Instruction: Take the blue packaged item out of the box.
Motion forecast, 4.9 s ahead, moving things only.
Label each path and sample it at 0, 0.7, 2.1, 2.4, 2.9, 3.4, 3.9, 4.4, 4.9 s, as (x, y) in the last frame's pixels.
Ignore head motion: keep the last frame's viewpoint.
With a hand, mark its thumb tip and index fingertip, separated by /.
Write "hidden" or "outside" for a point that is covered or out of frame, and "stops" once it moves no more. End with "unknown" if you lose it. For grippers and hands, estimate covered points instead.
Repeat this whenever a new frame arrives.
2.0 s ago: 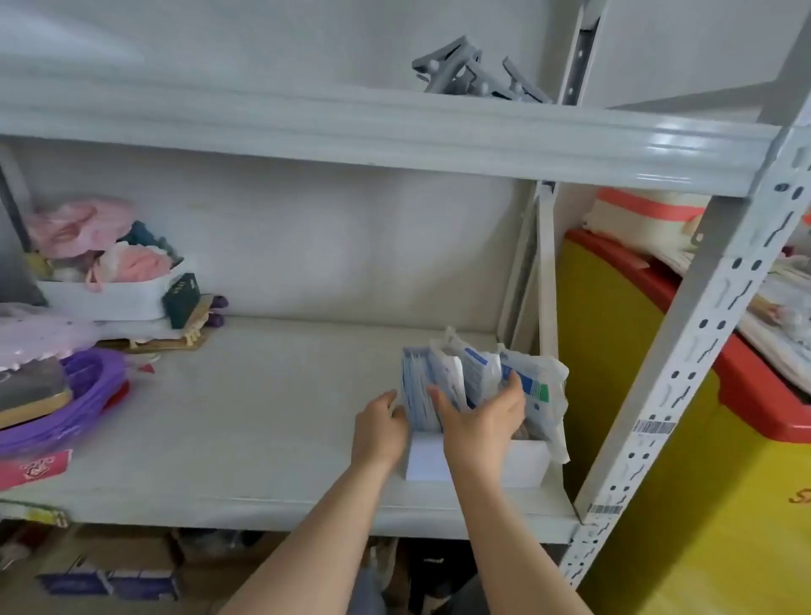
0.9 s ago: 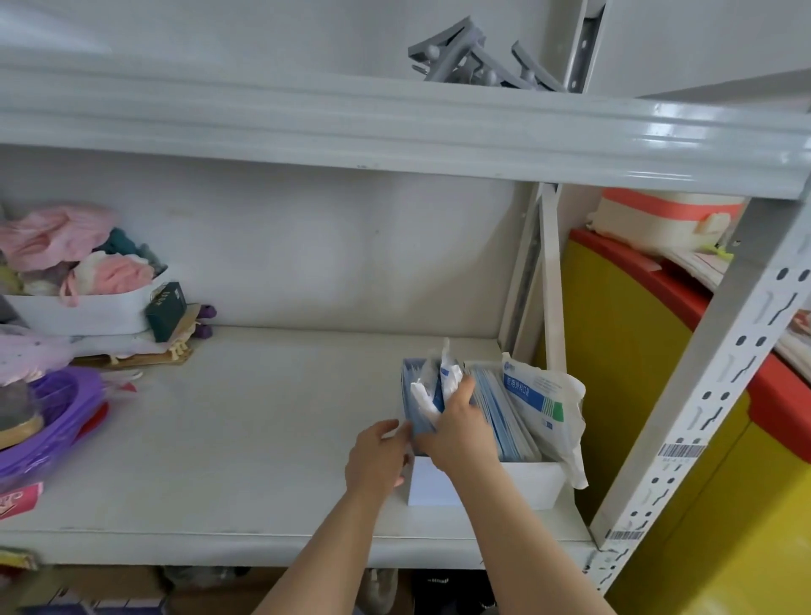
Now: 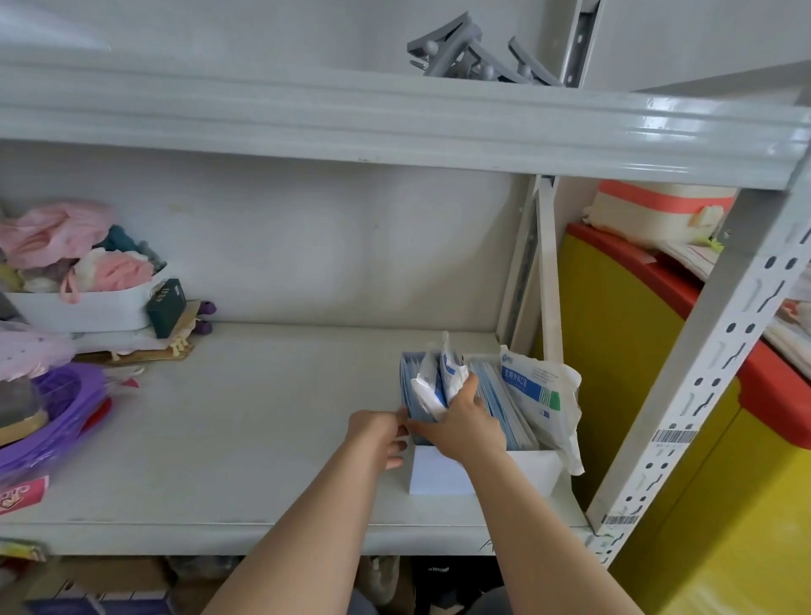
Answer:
stack of wrapped blue masks: (416, 389) (415, 388) (440, 390) (448, 382) (448, 377) (438, 393) stops
pair of white and blue mask packs: (440, 380) (438, 377) (472, 353) (484, 358) (494, 356) (479, 352) (477, 348) (468, 344) (474, 335)
pale blue open cardboard box: (436, 465) (440, 463) (455, 461) (455, 461) (455, 461) (445, 455) stops
left hand: (411, 411)/(406, 426) (417, 426)/(405, 428) (448, 362)/(420, 385) (438, 387)/(429, 389) (441, 388)/(421, 383) (421, 380)/(414, 371) (439, 382)/(417, 371) (438, 371)/(414, 362) (437, 361)/(410, 353)
right hand: (409, 419)/(468, 370) (408, 429)/(464, 366) (458, 362)/(474, 378) (463, 379)/(491, 372) (469, 380)/(494, 370) (447, 386)/(476, 368) (451, 373)/(472, 355) (446, 376)/(472, 355) (456, 362)/(475, 355)

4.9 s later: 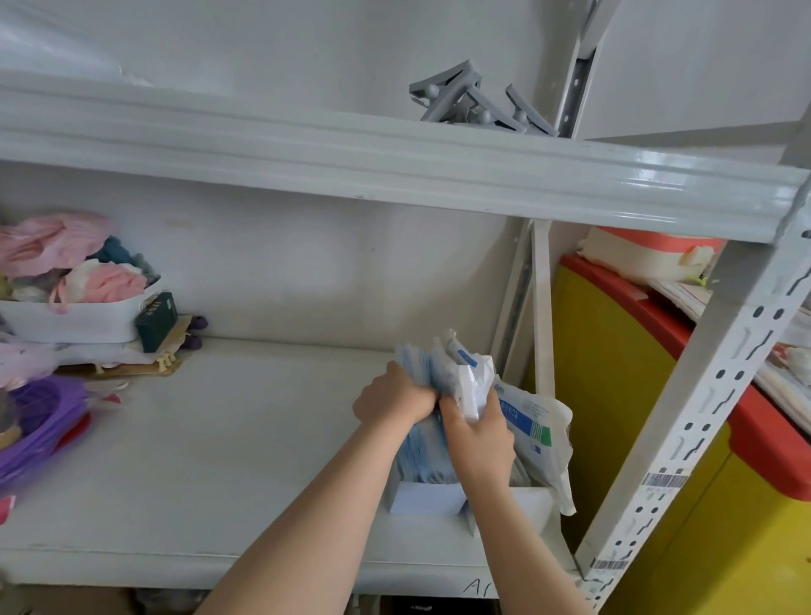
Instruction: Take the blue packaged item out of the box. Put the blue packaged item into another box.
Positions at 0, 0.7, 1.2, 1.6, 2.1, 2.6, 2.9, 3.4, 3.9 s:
stack of wrapped blue masks: (424, 421) (436, 388) (331, 383) (290, 455) (309, 449) (318, 452) (310, 453) stops
pair of white and blue mask packs: (463, 375) (482, 331) (375, 352) (361, 427) (334, 426) (354, 424) (371, 470) stops
white mask pack with blue-green label: (537, 434) (537, 434) (537, 434) (537, 434) (537, 434) (537, 434) (537, 434) (503, 411) (509, 417)
stack of wrapped blue and white masks: (499, 465) (499, 465) (499, 465) (499, 465) (499, 465) (499, 465) (499, 465) (513, 459) (521, 455)
pale blue open cardboard box: (427, 492) (430, 452) stops
left hand: (427, 390)/(400, 380) (445, 347)/(424, 343) (348, 350)/(320, 339) (289, 446)/(274, 452) (331, 433)/(319, 442) (331, 398)/(309, 418) (397, 355)/(383, 345) (472, 428)/(471, 438) (468, 433)/(469, 428)
right hand: (446, 393)/(465, 387) (452, 337)/(463, 348) (361, 361)/(378, 341) (341, 441)/(357, 435) (320, 473)/(358, 419) (313, 451)/(347, 407) (418, 389)/(423, 373) (491, 423)/(512, 417) (475, 442)/(514, 433)

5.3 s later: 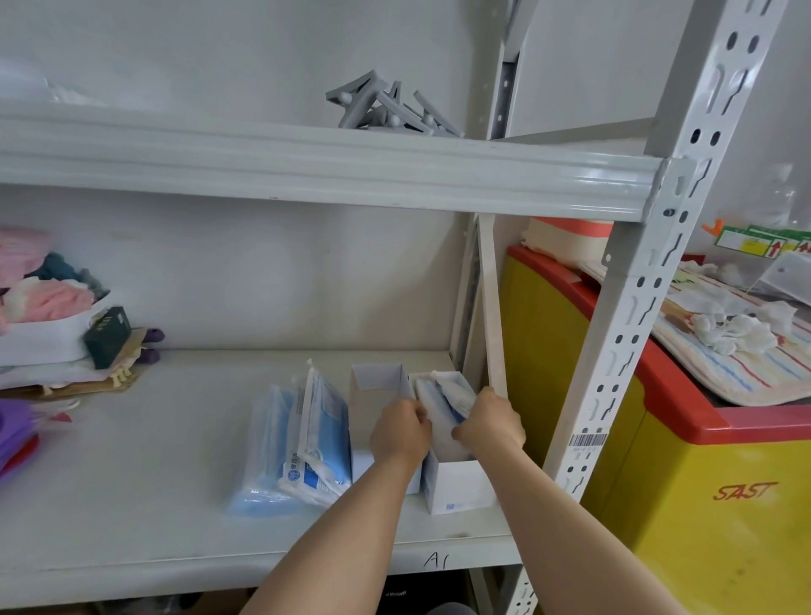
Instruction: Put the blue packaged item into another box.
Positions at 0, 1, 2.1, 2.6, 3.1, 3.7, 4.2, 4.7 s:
pair of white and blue mask packs: (318, 437) (318, 437) (318, 437) (318, 437) (318, 437) (318, 437) (302, 411) (297, 428)
white mask pack with blue-green label: (457, 396) (457, 385) (286, 317) (217, 427) (227, 420) (213, 403) (231, 443) (236, 443)
stack of wrapped blue and white masks: (440, 418) (435, 399) (261, 323) (199, 432) (188, 476) (197, 470) (196, 475) (203, 481)
white open cardboard box: (456, 472) (455, 469) (458, 434) stops
left hand: (420, 413)/(425, 417) (436, 406)/(422, 403) (254, 305)/(282, 337) (186, 413)/(212, 424) (197, 398)/(191, 436) (203, 409)/(207, 425) (235, 393)/(180, 378) (245, 403)/(207, 385)
right hand: (455, 429)/(474, 403) (443, 420)/(464, 402) (241, 354)/(278, 346) (152, 441)/(199, 445) (227, 447)/(236, 437) (201, 429)/(211, 413) (283, 416)/(291, 387) (318, 430)/(313, 423)

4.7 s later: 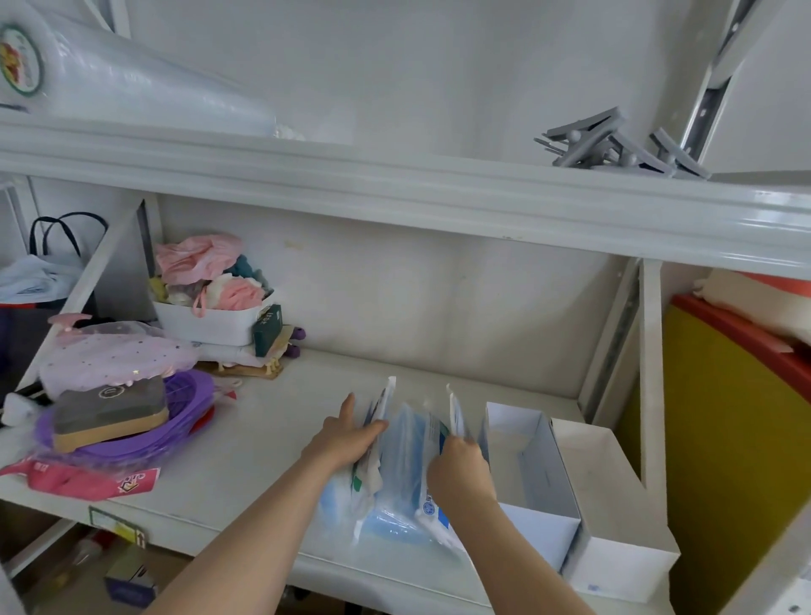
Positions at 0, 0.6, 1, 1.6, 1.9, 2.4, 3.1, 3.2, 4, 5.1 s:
stack of wrapped blue masks: (403, 469) (403, 469) (403, 469) (403, 469) (403, 469) (403, 469) (403, 469) (403, 469) (403, 469) (428, 473)
pair of white and blue mask packs: (447, 463) (448, 451) (462, 422) (490, 330) (463, 376) (450, 396) (459, 412) stops
white mask pack with blue-green label: (373, 457) (376, 454) (373, 462) (388, 455) (399, 417) (399, 447) (406, 439) (425, 415) (471, 391) (471, 391)
stack of wrapped blue and white masks: (337, 484) (342, 487) (340, 490) (356, 490) (375, 417) (369, 475) (363, 480) (366, 476) (371, 465) (368, 469)
left hand: (386, 420)/(350, 392) (391, 418)/(359, 393) (390, 415)/(363, 395) (397, 422)/(384, 397) (398, 423)/(385, 394) (406, 418)/(398, 396) (407, 411)/(386, 395) (405, 417)/(385, 396) (381, 429)/(381, 399) (378, 437)/(396, 423)
right hand: (454, 464)/(446, 455) (425, 476)/(435, 460) (467, 411)/(471, 424) (507, 326)/(503, 339) (494, 375)/(491, 376) (447, 369)/(453, 381) (421, 414)/(418, 420) (438, 382)/(435, 394) (472, 352)/(479, 360) (438, 472)/(462, 459)

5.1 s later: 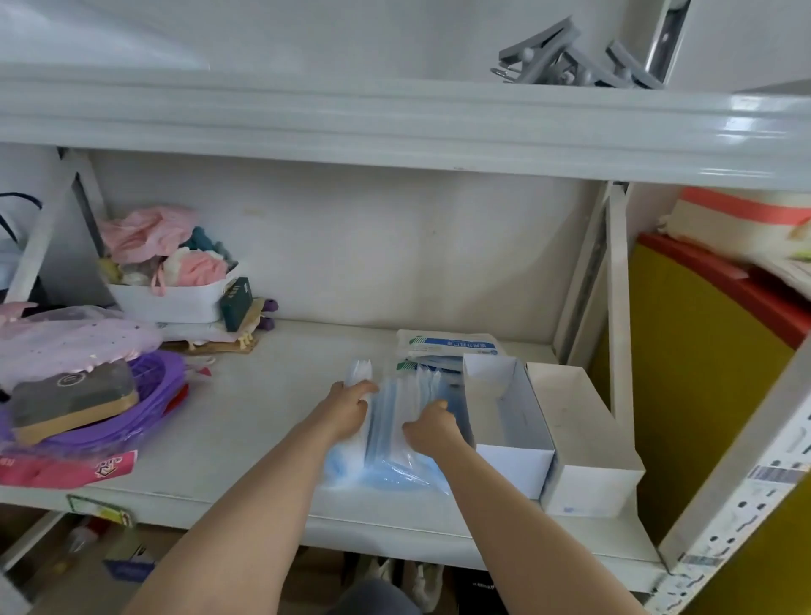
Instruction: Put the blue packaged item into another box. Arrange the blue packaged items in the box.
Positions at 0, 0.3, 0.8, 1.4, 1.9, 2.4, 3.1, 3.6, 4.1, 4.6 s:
stack of wrapped blue masks: (408, 425) (411, 417) (414, 414) (431, 395) (606, 346) (578, 401) (560, 386) (582, 410) stops
thin bundle of wrapped blue masks: hidden hidden hidden (404, 454) (407, 436) (407, 436) (407, 436) (402, 433) (388, 433) (416, 411)
left hand: (358, 397)/(375, 382) (392, 415)/(377, 402) (391, 431)/(379, 403) (418, 435)/(376, 400) (422, 441)/(378, 403) (422, 442)/(380, 409) (423, 441)/(382, 411) (372, 410)/(371, 400) (353, 403)/(366, 386) (352, 400)/(365, 386)
right hand: (418, 423)/(442, 409) (388, 431)/(429, 387) (394, 432)/(438, 405) (427, 423)/(452, 391) (596, 353)/(623, 330) (560, 401)/(582, 398) (532, 375)/(552, 348) (416, 435)/(426, 434) (371, 431)/(396, 436) (413, 417)/(436, 399)

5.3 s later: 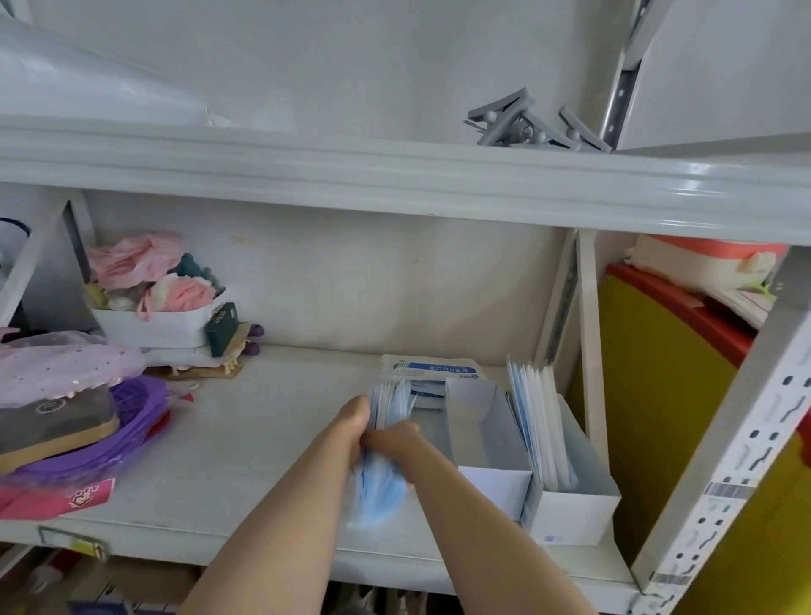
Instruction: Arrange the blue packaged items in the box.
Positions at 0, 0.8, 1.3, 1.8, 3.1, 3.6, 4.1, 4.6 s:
stack of wrapped blue and white masks: (373, 450) (498, 392) (484, 430) (477, 434) (482, 440) (485, 443) (485, 440) (488, 437)
thin bundle of wrapped blue masks: (390, 450) (518, 392) (508, 431) (506, 435) (511, 442) (512, 436) stops
left hand: (365, 402)/(386, 420) (463, 330)/(495, 361) (483, 356)/(489, 396) (451, 358)/(471, 383) (482, 402)/(467, 371) (488, 398)/(480, 365) (476, 395)/(481, 378) (476, 397)/(487, 388)
right hand: (355, 439)/(400, 434) (480, 383)/(502, 379) (522, 332)/(523, 329) (495, 360)/(492, 405) (515, 423)/(532, 388) (505, 419)/(507, 416) (482, 425)/(508, 412) (491, 435)/(521, 416)

